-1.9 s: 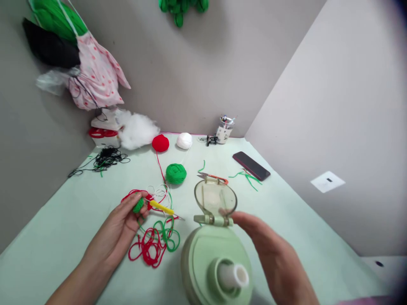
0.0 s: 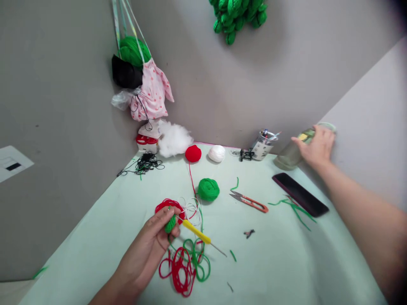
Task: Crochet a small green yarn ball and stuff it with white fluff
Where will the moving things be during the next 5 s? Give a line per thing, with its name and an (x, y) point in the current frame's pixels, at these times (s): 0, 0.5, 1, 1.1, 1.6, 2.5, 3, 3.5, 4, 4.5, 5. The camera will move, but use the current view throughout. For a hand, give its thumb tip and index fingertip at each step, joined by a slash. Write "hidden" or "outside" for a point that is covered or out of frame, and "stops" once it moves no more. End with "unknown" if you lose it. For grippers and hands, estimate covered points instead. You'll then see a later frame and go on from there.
translucent green water bottle: (299, 148) (310, 153) stops
yellow-handled crochet hook: (196, 231) (233, 279) outside outside outside outside outside outside outside outside outside
small green crochet piece: (170, 224) (189, 259) outside outside outside outside outside outside outside outside outside
left hand: (174, 209)/(175, 212) (193, 235)/(196, 240) outside/(250, 294) outside/(249, 288) outside/(237, 273) outside/(238, 265) outside/(242, 271) outside/(241, 280) outside/(240, 279) outside/(242, 264) outside/(240, 264)
right hand: (290, 140)/(313, 125) (248, 274)/(242, 228) outside outside outside outside/(255, 304) outside outside outside outside outside

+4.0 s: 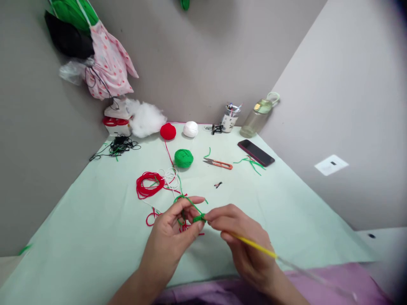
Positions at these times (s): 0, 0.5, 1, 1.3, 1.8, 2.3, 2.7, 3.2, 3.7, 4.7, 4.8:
yellow-handled crochet hook: (250, 243) (237, 261) (248, 222) (250, 208) (260, 225) (266, 212) (236, 260) (248, 206) (250, 203) (255, 210) (256, 213)
small green crochet piece: (200, 219) (202, 219) (208, 222) (210, 219) (201, 220) (204, 223) (203, 221) (208, 221) (205, 224) stops
left hand: (206, 219)/(203, 201) (205, 212)/(205, 193) (208, 214)/(202, 192) (210, 215)/(194, 183) (205, 217)/(188, 181) (206, 215)/(203, 190) (208, 212)/(205, 191) (207, 213)/(211, 202) (209, 226)/(209, 202) (204, 229)/(208, 203) (205, 228)/(209, 203)
right hand: (225, 230)/(209, 228) (218, 230)/(202, 222) (219, 215)/(209, 214) (224, 207)/(215, 208) (231, 222)/(214, 223) (240, 214)/(225, 216) (221, 229)/(208, 220) (229, 208)/(217, 210) (236, 208)/(223, 216) (239, 214)/(225, 219) (237, 217)/(223, 222)

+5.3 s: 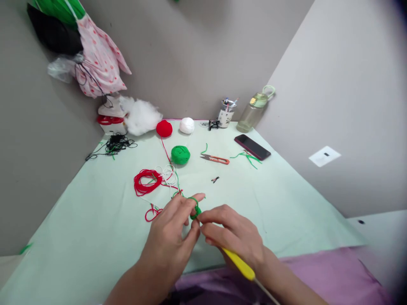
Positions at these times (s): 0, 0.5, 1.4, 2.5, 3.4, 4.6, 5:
yellow-handled crochet hook: (237, 260) (246, 255) (242, 205) (249, 198) (255, 221) (257, 209) (247, 217)
small green crochet piece: (196, 213) (200, 213) (203, 216) (206, 217) (200, 213) (199, 218) (204, 218)
left hand: (192, 216)/(204, 199) (205, 212)/(200, 192) (209, 215)/(207, 195) (210, 214)/(206, 195) (202, 212)/(194, 184) (204, 212)/(198, 186) (207, 212)/(198, 184)
right hand: (209, 232)/(197, 232) (215, 229)/(207, 220) (222, 207)/(212, 209) (233, 200)/(223, 203) (229, 219)/(217, 217) (234, 211)/(224, 212) (225, 211)/(214, 213)

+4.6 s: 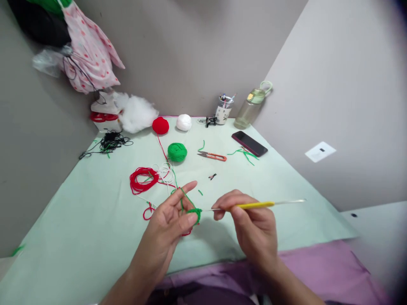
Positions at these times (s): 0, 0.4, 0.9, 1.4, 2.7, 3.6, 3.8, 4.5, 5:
yellow-handled crochet hook: (253, 205) (243, 213) (239, 211) (235, 194) (242, 199) (239, 191) (242, 193) (233, 259) (245, 222)
small green crochet piece: (195, 215) (200, 215) (204, 214) (204, 216) (199, 220) (205, 219) (202, 219) (202, 214) (204, 216)
left hand: (200, 209)/(194, 183) (203, 209)/(195, 181) (209, 213)/(204, 188) (209, 221)/(206, 194) (200, 212)/(200, 184) (208, 220)/(204, 191) (205, 220)/(202, 191) (202, 211)/(200, 186) (207, 214)/(202, 188)
right hand: (230, 207)/(219, 208) (220, 208)/(209, 210) (220, 207)/(210, 208) (224, 197)/(215, 204) (225, 202)/(216, 205) (229, 194)/(220, 204) (230, 198)/(221, 208) (211, 228)/(198, 224) (214, 216)/(203, 211)

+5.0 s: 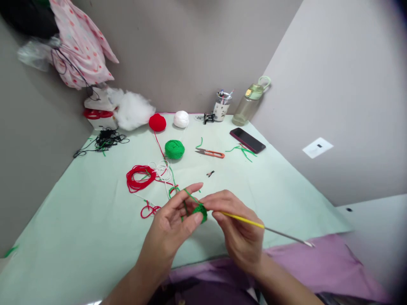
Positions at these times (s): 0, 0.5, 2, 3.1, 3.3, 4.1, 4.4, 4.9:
yellow-handled crochet hook: (242, 219) (239, 198) (231, 253) (239, 202) (238, 202) (215, 250) (249, 218) (221, 245)
small green crochet piece: (200, 213) (198, 216) (197, 209) (193, 220) (197, 216) (193, 208) (190, 215) (194, 205)
left hand: (204, 211)/(199, 185) (197, 208)/(203, 190) (200, 210)/(196, 185) (193, 208)/(199, 191) (198, 212)/(200, 192) (195, 206)/(193, 183) (194, 207)/(197, 186) (199, 205)/(197, 184)
right hand: (211, 213)/(199, 208) (221, 201)/(210, 203) (208, 222)/(193, 219) (223, 207)/(209, 208) (220, 205)/(208, 204) (201, 220)/(186, 220) (222, 214)/(210, 209) (205, 220)/(192, 214)

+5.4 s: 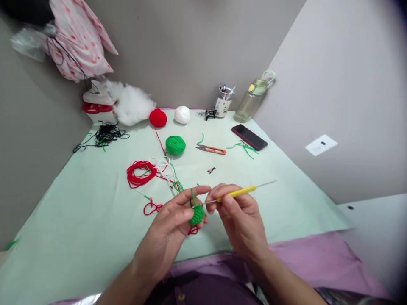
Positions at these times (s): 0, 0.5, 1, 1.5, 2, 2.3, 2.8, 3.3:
yellow-handled crochet hook: (238, 193) (243, 186) (255, 185) (256, 133) (217, 183) stops
small green crochet piece: (196, 215) (197, 218) (220, 232) (162, 170) (195, 161) (208, 151) (199, 155) (195, 156)
left hand: (195, 208)/(206, 190) (196, 209)/(201, 203) (228, 234)/(222, 217) (170, 162)/(171, 166) (195, 155)/(193, 155) (197, 167)/(198, 169) (193, 153)/(192, 151) (193, 157)/(195, 152)
right hand: (226, 196)/(217, 199) (229, 191)/(220, 198) (227, 178)/(219, 179) (240, 138)/(232, 143) (195, 162)/(192, 156) (208, 154)/(205, 149) (202, 155)/(199, 153) (193, 160)/(195, 171)

